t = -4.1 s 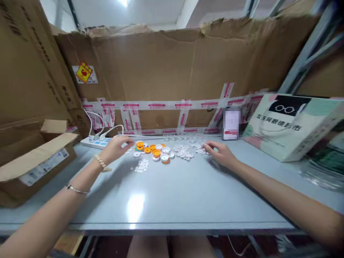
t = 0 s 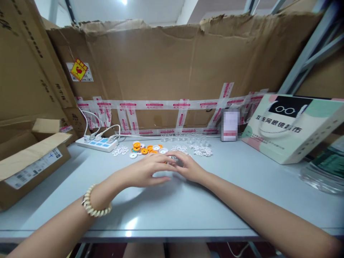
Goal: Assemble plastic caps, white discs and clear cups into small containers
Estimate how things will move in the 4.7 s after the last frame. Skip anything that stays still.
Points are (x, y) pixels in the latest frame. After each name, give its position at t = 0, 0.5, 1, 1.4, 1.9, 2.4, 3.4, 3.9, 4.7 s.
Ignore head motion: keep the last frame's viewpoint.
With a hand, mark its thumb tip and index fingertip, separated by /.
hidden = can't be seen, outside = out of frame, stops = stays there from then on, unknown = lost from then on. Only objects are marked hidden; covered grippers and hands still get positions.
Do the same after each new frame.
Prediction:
white plastic cap: (133, 155) (133, 155) (133, 155) (133, 155) (133, 155) (133, 155) (150, 158) (168, 169) (170, 170)
small white plastic ring: (168, 169) (168, 169) (166, 170) (169, 169) (169, 171) (170, 171) (169, 170) (174, 166) (175, 166)
left hand: (160, 172)/(166, 166) (154, 159)/(159, 155) (153, 157)/(157, 155) (144, 152)/(147, 151) (117, 163)/(119, 164) (114, 163)/(116, 164) (148, 162)/(148, 155) (167, 174)/(169, 166) (167, 175)/(172, 171)
right hand: (170, 165)/(164, 158) (169, 171)/(169, 168) (169, 170)/(168, 171) (172, 170)/(171, 170) (172, 171)/(170, 172) (175, 159)/(173, 162) (172, 171)/(171, 171) (176, 167)/(173, 167) (179, 167)/(173, 168)

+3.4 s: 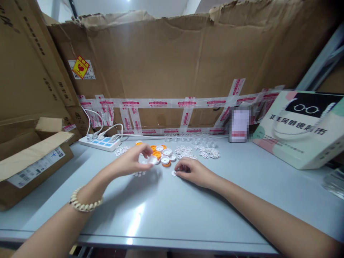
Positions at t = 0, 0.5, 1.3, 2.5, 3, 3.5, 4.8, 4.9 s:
white plastic cap: (153, 161) (172, 172) (174, 173) (171, 175) (172, 174) stops
small white plastic ring: (174, 173) (179, 169) (179, 169) hidden hidden hidden hidden hidden
left hand: (151, 164)/(151, 157) (171, 177)/(174, 169) (171, 178)/(176, 174) (120, 169)/(118, 168) (118, 165)/(118, 168) (170, 170)/(170, 172) (162, 174)/(169, 173) (162, 175)/(170, 173)
right hand: (177, 174)/(176, 173) (181, 169)/(177, 170) (184, 170)/(177, 170) (176, 175)/(173, 173) (175, 179)/(172, 172) (173, 179)/(170, 172) (173, 177)/(170, 168) (173, 176)/(172, 168)

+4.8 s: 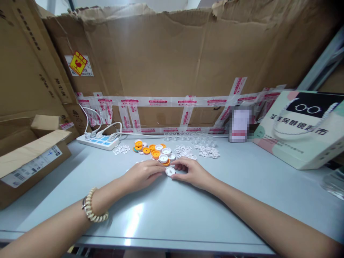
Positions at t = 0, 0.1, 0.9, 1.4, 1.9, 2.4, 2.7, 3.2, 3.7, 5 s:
tiny white disc: (128, 171) (128, 171) (128, 171) (128, 171) (128, 171) (128, 171) (128, 171) (128, 171) (132, 164) (169, 170)
left hand: (161, 174)/(168, 173) (161, 174)/(169, 172) (163, 179)/(172, 173) (163, 178)/(172, 175) (164, 181)/(172, 175) (165, 181)/(170, 180) (157, 167)/(164, 162) (128, 174)/(131, 171) (131, 166)/(132, 168) (165, 171)/(168, 173)
right hand: (172, 177)/(170, 168) (173, 175)/(171, 167) (171, 175)/(168, 172) (171, 175)/(168, 173) (172, 176)/(168, 178) (172, 176)/(167, 179) (172, 175)/(166, 177) (171, 176)/(168, 172) (172, 176)/(168, 169) (172, 176)/(170, 167)

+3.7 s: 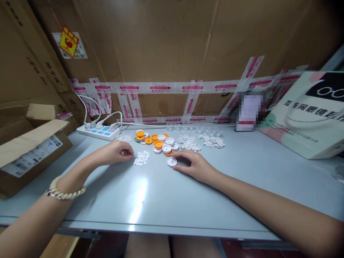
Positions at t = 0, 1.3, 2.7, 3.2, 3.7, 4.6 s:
tiny white disc: (133, 155) (171, 159) hidden hidden hidden hidden
tiny white disc: hidden hidden (144, 153) (150, 149) (178, 154) (172, 162)
left hand: (133, 157)/(133, 158) (168, 161)/(170, 163) (143, 154)/(143, 156) (153, 150)/(153, 153) (177, 152)/(177, 159) (162, 172)/(173, 167)
right hand: (175, 166)/(171, 160) (175, 166)/(173, 158) (174, 169)/(173, 157) (178, 159)/(177, 154) (187, 160)/(177, 157) (178, 164)/(173, 164)

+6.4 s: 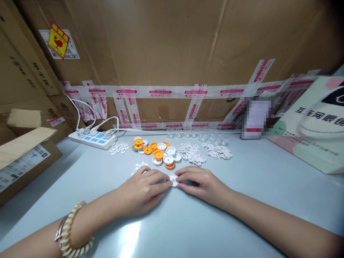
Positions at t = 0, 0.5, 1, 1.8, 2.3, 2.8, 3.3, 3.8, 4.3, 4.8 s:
white plastic cap: (174, 181) (174, 181) (174, 180) (175, 183) (176, 188) (174, 183) (174, 182) (175, 182) stops
orange plastic cap: (159, 154) (159, 154) (159, 153) (170, 172) (171, 180) (171, 177) (173, 176) (174, 178) stops
left hand: (162, 193)/(178, 185) (156, 168)/(164, 161) (163, 159)/(162, 152) (170, 173)/(172, 173) (170, 183)/(177, 178) (171, 182)/(178, 173) (172, 181)/(180, 175) (174, 183)/(179, 180) stops
right hand: (179, 186)/(176, 184) (179, 187)/(176, 175) (176, 189)/(176, 175) (177, 191)/(175, 179) (178, 199)/(177, 184) (175, 190)/(173, 179) stops

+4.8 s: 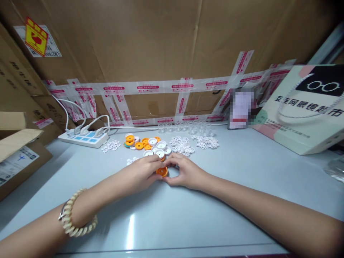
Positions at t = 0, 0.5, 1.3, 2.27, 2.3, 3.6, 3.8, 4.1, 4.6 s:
left hand: (161, 175)/(168, 171) (159, 175)/(166, 169) (164, 180)/(168, 165) (164, 177)/(168, 164) (164, 177)/(168, 164) (154, 149)/(153, 154) (152, 149)/(149, 155) (154, 153)/(151, 159) (156, 154)/(153, 160)
right hand: (165, 179)/(162, 170) (170, 175)/(163, 170) (202, 147)/(205, 144) (199, 146)/(203, 145) (199, 146)/(203, 145) (178, 140)/(178, 141) (185, 148)/(188, 148) (185, 150)/(187, 150) (185, 145)/(185, 147)

